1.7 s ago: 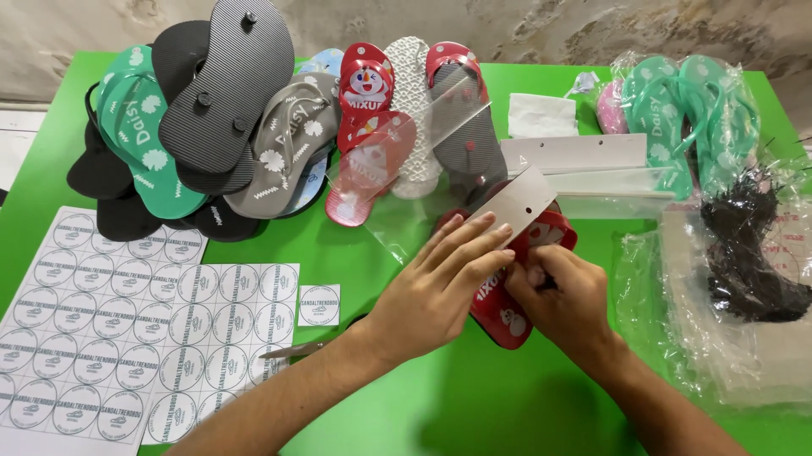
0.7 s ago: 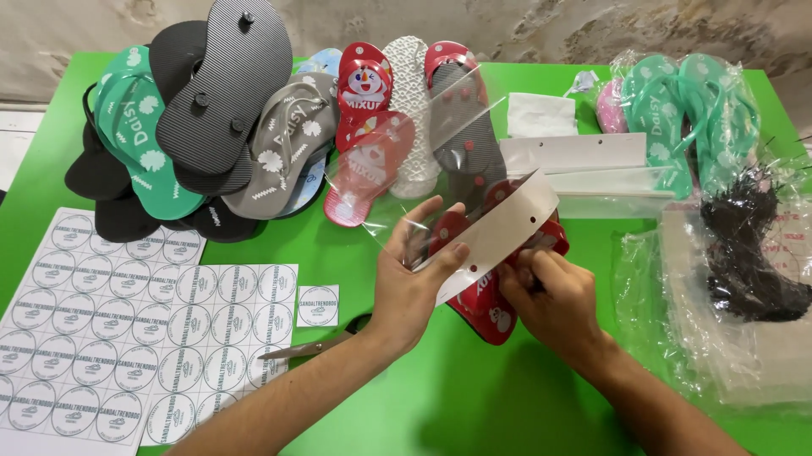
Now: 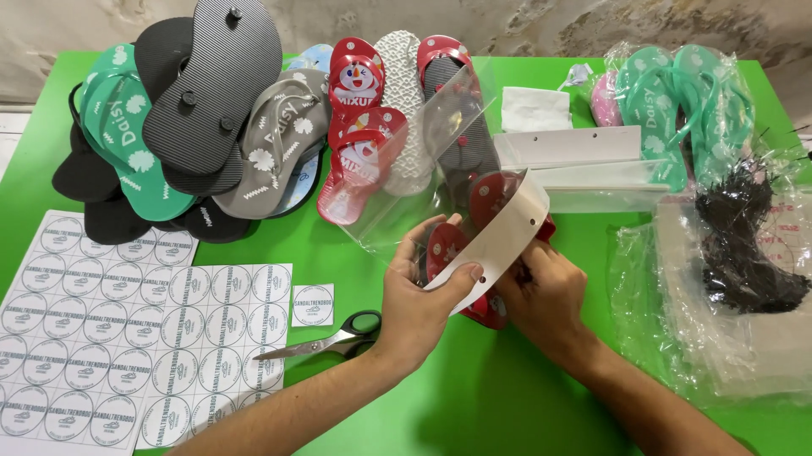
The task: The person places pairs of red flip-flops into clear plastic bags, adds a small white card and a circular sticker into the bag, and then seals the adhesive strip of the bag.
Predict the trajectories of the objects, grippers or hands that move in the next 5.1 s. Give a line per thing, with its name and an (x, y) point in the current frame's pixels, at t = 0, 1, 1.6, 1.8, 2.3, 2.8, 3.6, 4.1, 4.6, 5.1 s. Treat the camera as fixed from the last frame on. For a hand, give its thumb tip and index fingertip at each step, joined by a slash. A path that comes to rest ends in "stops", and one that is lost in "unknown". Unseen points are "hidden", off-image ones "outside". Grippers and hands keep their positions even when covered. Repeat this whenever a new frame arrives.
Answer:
clear plastic bag with white header: (441, 184) (447, 185) (447, 189) (450, 191) (456, 174) (458, 164) (477, 145) (475, 145) (477, 149) (464, 160)
pair of red flip-flops: (485, 251) (482, 248) (479, 241) (472, 239) (479, 239) (472, 231) (490, 215) (483, 210) (479, 209) (466, 209)
left hand: (480, 270)/(446, 220) (483, 275)/(462, 256) (487, 278)/(471, 260) (481, 266)/(465, 250) (453, 242)/(446, 226) (436, 217)/(396, 184) (469, 292)/(438, 152) (465, 282)/(444, 161) (457, 284)/(440, 171) (447, 294)/(423, 179)
right hand: (496, 259)/(520, 277) (503, 263)/(526, 282) (495, 262)/(499, 263) (500, 256)/(507, 274) (536, 256)/(569, 244) (520, 333)/(538, 185) (527, 305)/(564, 171) (524, 297)/(556, 176) (521, 301)/(552, 181) (509, 295)/(536, 191)

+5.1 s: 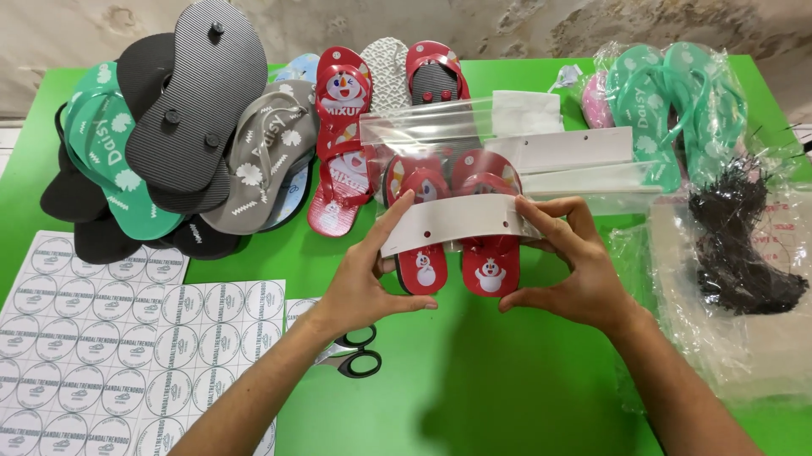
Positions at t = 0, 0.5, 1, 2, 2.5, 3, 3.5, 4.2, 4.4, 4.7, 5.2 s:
clear plastic bag with white header: (450, 171) (436, 173) (433, 177) (436, 174) (437, 173) (440, 179) (442, 194) stops
pair of red flip-flops: (454, 220) (448, 216) (444, 213) (437, 190) stops
left hand: (438, 307)/(409, 192) (429, 301)/(405, 210) (425, 291)/(404, 213) (417, 265)/(399, 216) (403, 266)/(353, 190) (411, 277)/(378, 216) (416, 279)/(389, 229) (415, 267)/(404, 231) (416, 269)/(404, 232) (430, 311)/(386, 216) (416, 277)/(372, 213)
right hand: (501, 306)/(525, 199) (495, 301)/(518, 202) (491, 297)/(519, 196) (498, 263)/(522, 231) (499, 267)/(553, 191) (489, 276)/(522, 196) (489, 270)/(511, 212) (496, 268)/(516, 213) (499, 271)/(519, 223) (496, 269)/(524, 216) (492, 268)/(528, 210)

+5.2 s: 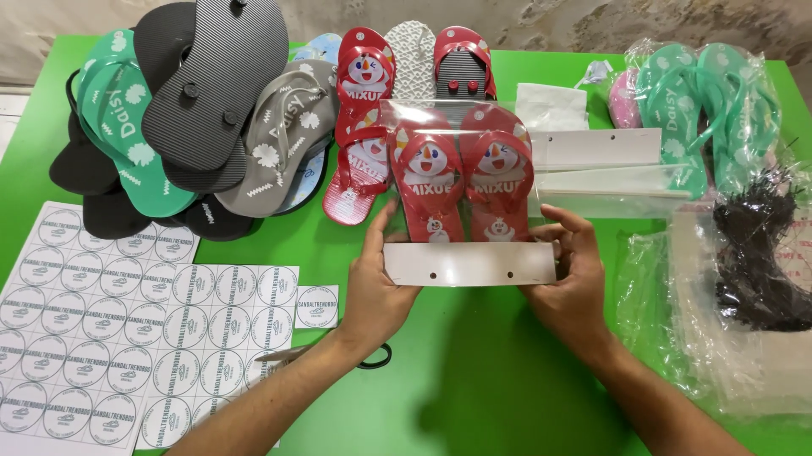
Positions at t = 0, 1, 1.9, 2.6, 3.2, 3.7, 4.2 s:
clear plastic bag with white header: (464, 190) (465, 185) (469, 209) (495, 301) (494, 317) (491, 343) (490, 360)
pair of red flip-flops: (463, 180) (463, 178) (469, 200) (495, 305) (496, 317) (497, 345) (492, 365)
left hand: (433, 271)/(391, 203) (411, 241)/(414, 209) (477, 302)/(455, 257) (433, 263)/(457, 236) (421, 246)/(459, 286) (445, 298)/(430, 315) (472, 287)/(475, 244)
right hand: (511, 267)/(552, 210) (553, 276)/(558, 193) (518, 267)/(525, 231) (590, 274)/(562, 242) (547, 255)/(547, 223) (518, 261)/(511, 231) (495, 273)/(488, 241)

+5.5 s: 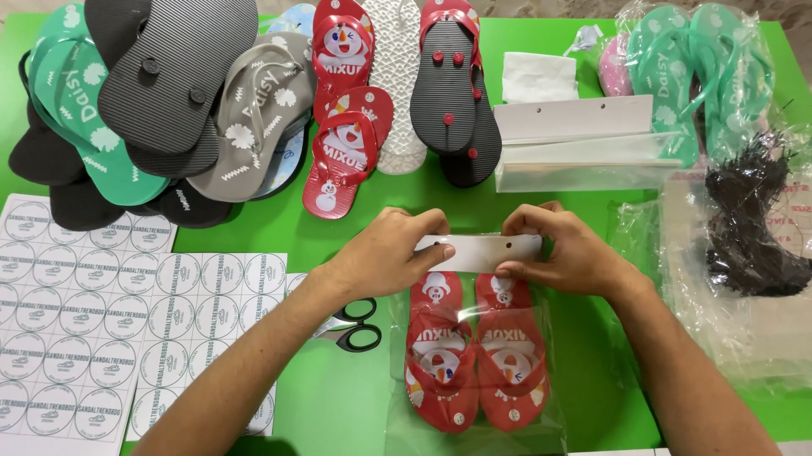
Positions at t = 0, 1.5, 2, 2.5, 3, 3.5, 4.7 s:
clear plastic bag with white header: (475, 339) (468, 347) (466, 347) (463, 346) (461, 340) (462, 357) (454, 356)
pair of red flip-flops: (475, 351) (470, 358) (467, 360) (464, 362) (463, 354) (466, 370) (457, 377)
left hand: (446, 251)/(440, 242) (439, 259)/(436, 238) (446, 249)/(437, 236) (445, 249)/(438, 231) (447, 234)/(454, 213) (470, 247)/(478, 241) (456, 237)/(454, 234)
right hand: (500, 272)/(505, 241) (500, 266)/(514, 255) (496, 258)/(511, 250) (496, 260)/(511, 250) (504, 261)/(511, 258) (497, 258)/(483, 246) (474, 219)/(455, 220)

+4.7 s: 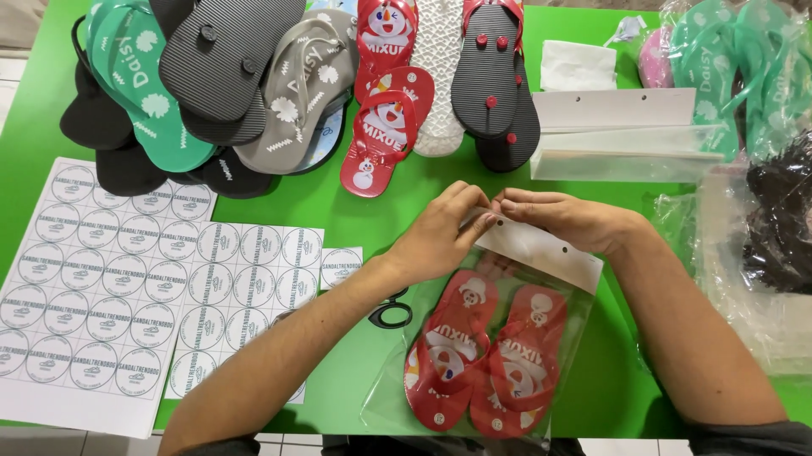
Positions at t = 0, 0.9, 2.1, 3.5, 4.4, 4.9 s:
left hand: (494, 218)/(490, 215) (489, 215)/(484, 214) (480, 198)/(470, 205) (488, 204)/(480, 206) stops
right hand: (506, 203)/(486, 205) (515, 198)/(497, 212) (541, 259)/(534, 247) (536, 285)/(531, 276) (542, 279)/(534, 279) (532, 269)/(526, 268)

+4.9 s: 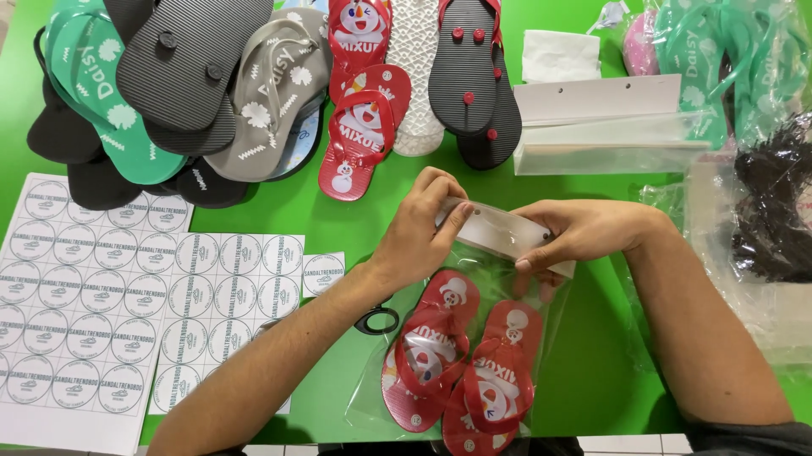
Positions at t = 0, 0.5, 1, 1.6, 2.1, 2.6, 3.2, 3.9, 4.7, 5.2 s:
clear plastic bag with white header: (462, 337) (467, 319) (465, 303) (476, 263) (514, 239) (505, 248) (501, 262) (501, 268) (495, 270) (505, 273)
pair of red flip-flops: (463, 362) (465, 346) (464, 328) (478, 294) (511, 275) (504, 282) (503, 295) (503, 297) (497, 297) (500, 306)
left hand: (469, 204)/(463, 206) (448, 183)/(446, 173) (435, 168)/(421, 164) (410, 146)/(390, 138) (474, 212)/(476, 185) (467, 227)/(486, 196) (467, 226)/(507, 211) (476, 228)/(499, 205) (467, 218)/(482, 201) (470, 216)/(475, 199)
right hand: (515, 269)/(509, 268) (523, 206)/(504, 186) (544, 190)/(552, 154) (527, 241)/(530, 206) (568, 224)/(561, 199) (557, 216)/(548, 203) (545, 224)/(545, 214) (539, 221)/(546, 210) (547, 217)/(549, 198) (569, 194)/(573, 190)

